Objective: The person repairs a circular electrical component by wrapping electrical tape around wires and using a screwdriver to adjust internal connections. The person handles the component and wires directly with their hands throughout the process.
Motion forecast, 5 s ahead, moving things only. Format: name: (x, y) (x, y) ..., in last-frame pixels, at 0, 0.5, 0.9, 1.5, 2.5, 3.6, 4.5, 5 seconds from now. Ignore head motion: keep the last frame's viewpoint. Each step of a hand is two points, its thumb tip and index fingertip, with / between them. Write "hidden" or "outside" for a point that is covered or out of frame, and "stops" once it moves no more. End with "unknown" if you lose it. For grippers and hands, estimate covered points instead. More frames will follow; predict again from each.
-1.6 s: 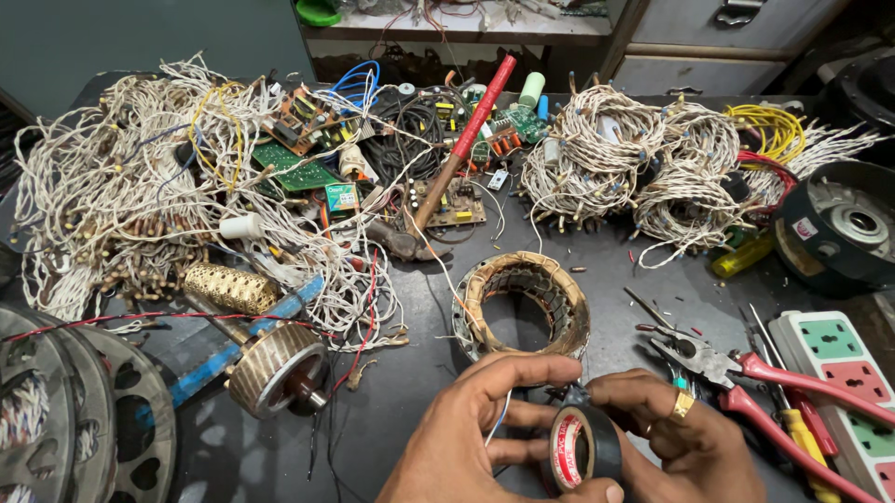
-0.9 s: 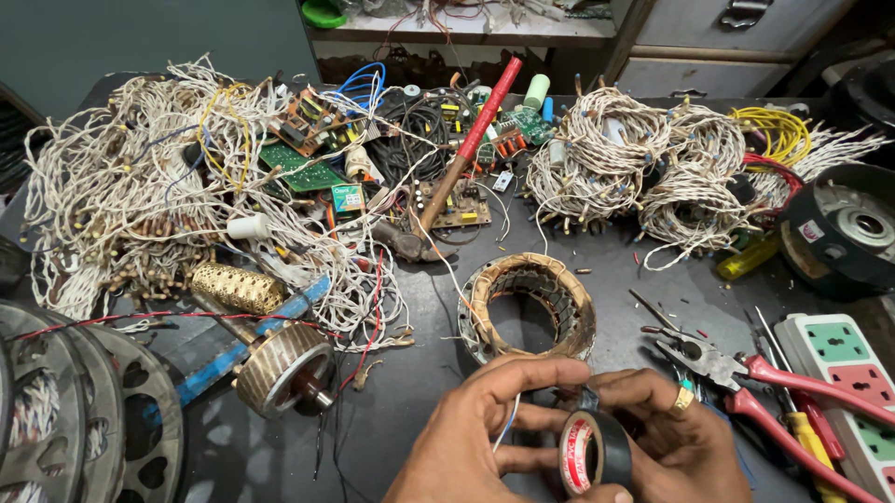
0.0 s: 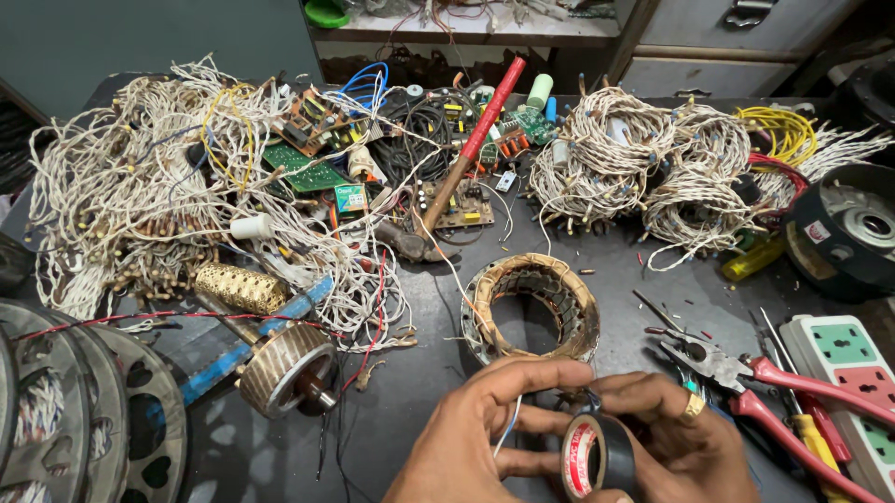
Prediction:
black electrical tape roll: (597, 456) (599, 455) (589, 454) (594, 455) (575, 460) (584, 466) (578, 472) (566, 468)
red, white and black lead wires: (513, 419) (515, 422) (505, 419) (509, 419) (500, 416) (507, 419) (498, 420) (489, 418)
left hand: (590, 491)/(577, 371) (585, 479)/(581, 378) (590, 494)/(575, 369) (577, 492)/(581, 372) outside/(570, 367) outside/(577, 371) outside/(566, 369) (532, 489)/(556, 371)
right hand: (605, 442)/(604, 407) (609, 431)/(607, 408) (608, 431)/(599, 406) (607, 443)/(602, 409) (614, 427)/(604, 398) (621, 457)/(609, 420) (612, 420)/(614, 359) (582, 409)/(580, 375)

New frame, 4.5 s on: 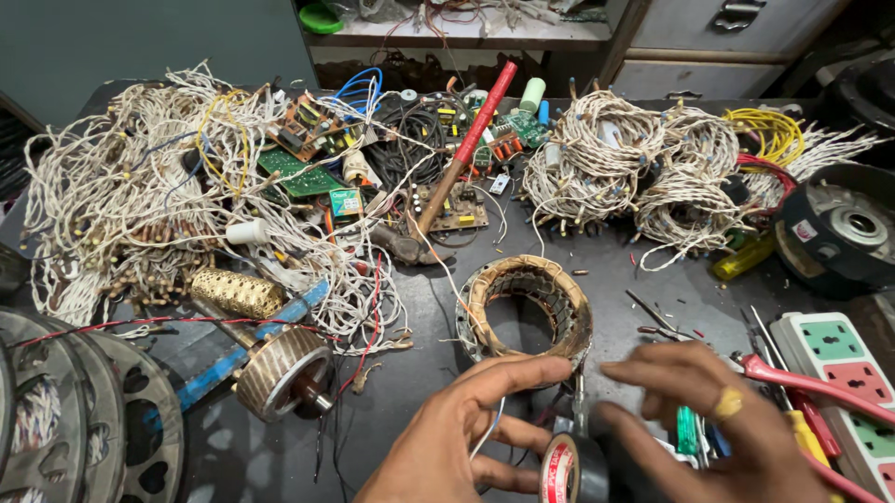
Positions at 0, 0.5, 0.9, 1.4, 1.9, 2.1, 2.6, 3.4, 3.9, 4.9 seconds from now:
black electrical tape roll: (573, 471) (562, 467) (529, 463) (459, 429) (349, 357) hidden hidden hidden hidden hidden
ring-shaped motor stator: (524, 314) (524, 314) (524, 314) (522, 316) (519, 312) (524, 311) (525, 311) (531, 314) (528, 317) (545, 319)
red, white and black lead wires: (495, 421) (486, 419) (477, 417) (477, 373) (446, 378) (442, 369) (442, 361) hidden hidden hidden
left hand: outside/(562, 370) (528, 488)/(552, 372) outside/(548, 379) (478, 460)/(457, 360) (335, 311)/(378, 344) (347, 330)/(356, 332) (389, 436)/(389, 427) (491, 360)/(501, 330) (484, 365)/(493, 331) (515, 371)/(513, 350)
right hand: (607, 420)/(609, 360) (577, 409)/(575, 376) (564, 398)/(559, 384) (556, 391)/(548, 370) (539, 378)/(533, 351) (530, 370)/(530, 345) (525, 370)/(525, 343) (616, 333)/(613, 297) (566, 326)/(577, 317) (631, 327)/(624, 312)

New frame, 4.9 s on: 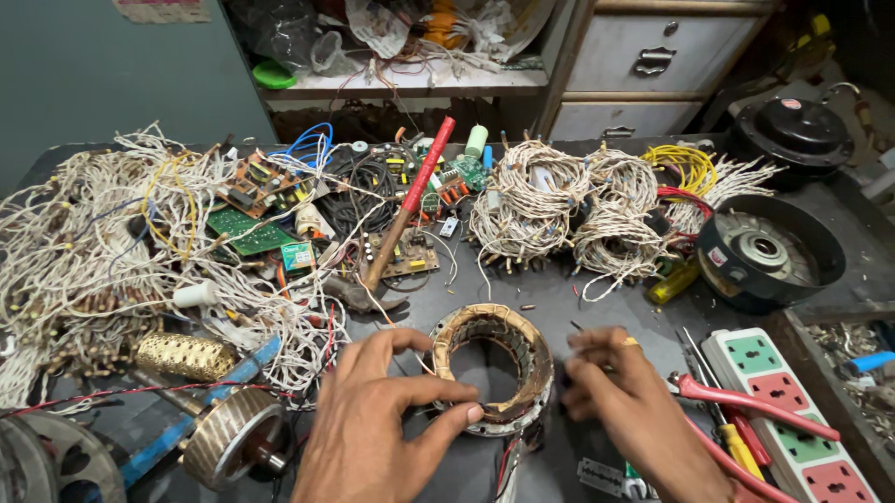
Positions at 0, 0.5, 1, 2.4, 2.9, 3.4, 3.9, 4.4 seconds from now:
red, white and black lead wires: hidden hidden hidden (510, 415) (506, 410) (498, 407) (474, 413) hidden
left hand: (469, 418)/(466, 396) (468, 417)/(469, 396) (467, 416)/(468, 398) (486, 434)/(492, 405) (480, 433)/(485, 410) (475, 428)/(483, 393) (482, 430)/(480, 405) (495, 428)/(500, 404)
right hand: (578, 360)/(573, 345) (543, 430)/(554, 447) (545, 418)/(563, 452) (565, 426)/(568, 377) (555, 425)/(525, 393) (544, 434)/(525, 398) (531, 422)/(521, 397) (530, 423)/(520, 395)

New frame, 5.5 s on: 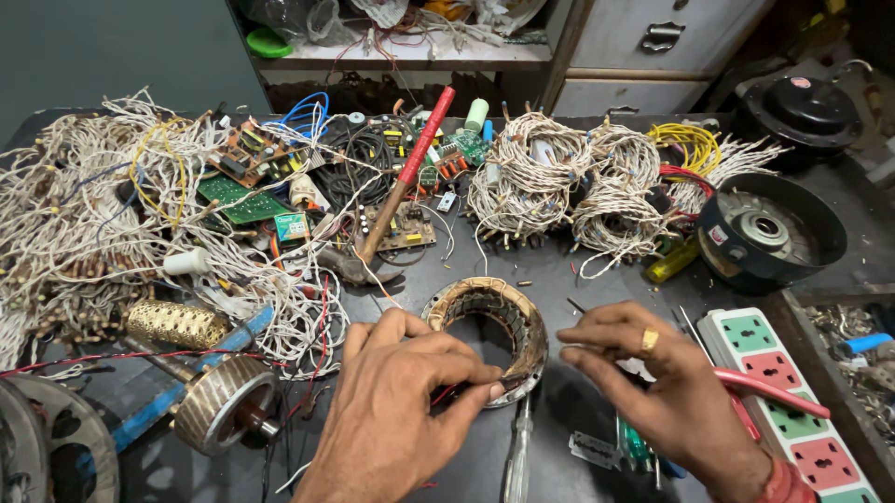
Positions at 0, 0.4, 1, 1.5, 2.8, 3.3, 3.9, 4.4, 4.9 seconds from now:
red, white and black lead wires: (447, 393) (452, 393) (452, 392) (452, 393) (453, 388) (454, 387) (461, 377) (427, 381) (443, 378)
left hand: (494, 401)/(493, 379) (493, 398)/(492, 380) (495, 401)/(489, 381) (497, 402)/(489, 385) (489, 398)/(492, 384) (504, 407)/(495, 368) (462, 394)/(462, 368) (463, 388)/(459, 367) (465, 405)/(462, 336)
right hand: (575, 365)/(562, 336) (532, 387)/(515, 360) (560, 385)/(556, 359) (556, 372)/(557, 360) (551, 365)/(532, 327) (532, 387)/(512, 363) (528, 394)/(511, 367) (514, 404)/(497, 365) (516, 404)/(498, 374)

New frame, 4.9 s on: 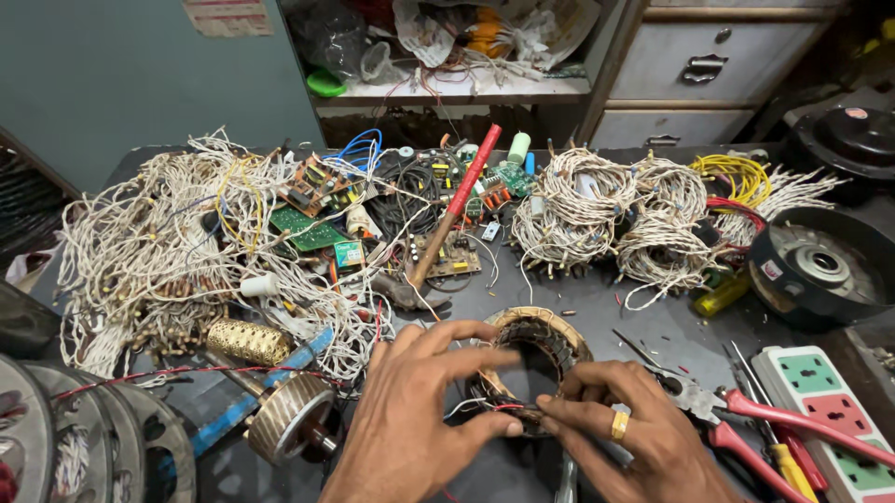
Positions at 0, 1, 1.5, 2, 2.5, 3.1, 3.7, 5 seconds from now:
red, white and black lead wires: (487, 405) (478, 376) (495, 376) (495, 365) (495, 372) (489, 364) (484, 362) (445, 345)
white binding string: hidden hidden hidden hidden hidden hidden (479, 416) (479, 398)
left hand: (513, 433)/(508, 365) (456, 379)/(468, 355) (475, 375)/(485, 345) (466, 360)/(476, 330) (473, 351)/(474, 331) (471, 338)/(477, 319) (475, 343)/(483, 311) (460, 425)/(445, 417)
right hand: (560, 434)/(543, 404) (553, 431)/(543, 398) (537, 425)/(546, 399) (545, 421)/(540, 370) (523, 419)/(516, 391) (509, 420)/(514, 368) (514, 412)/(507, 381) (520, 422)/(511, 381)

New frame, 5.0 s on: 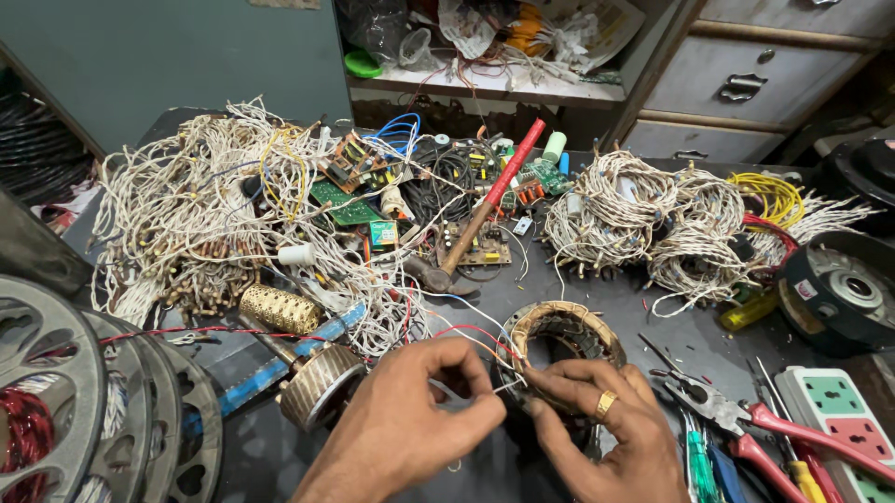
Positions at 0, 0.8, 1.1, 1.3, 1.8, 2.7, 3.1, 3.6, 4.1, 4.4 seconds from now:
white binding string: (506, 387) (554, 390) (560, 405) (519, 437) (515, 410) (534, 396) (535, 398) (537, 410) stops
left hand: (488, 411)/(471, 402) (511, 379)/(523, 357) (511, 377)/(517, 361) (512, 376)/(518, 363) (512, 376)/(517, 363) (522, 382)/(519, 367) stops
right hand: (542, 415)/(537, 374) (543, 387)/(536, 373) (547, 403)/(544, 381) (526, 438)/(519, 414) (520, 468)/(502, 448) (537, 420)/(524, 418) (532, 416)/(521, 425) (540, 429)/(545, 428) (541, 425)/(542, 431) (535, 416)/(537, 422)

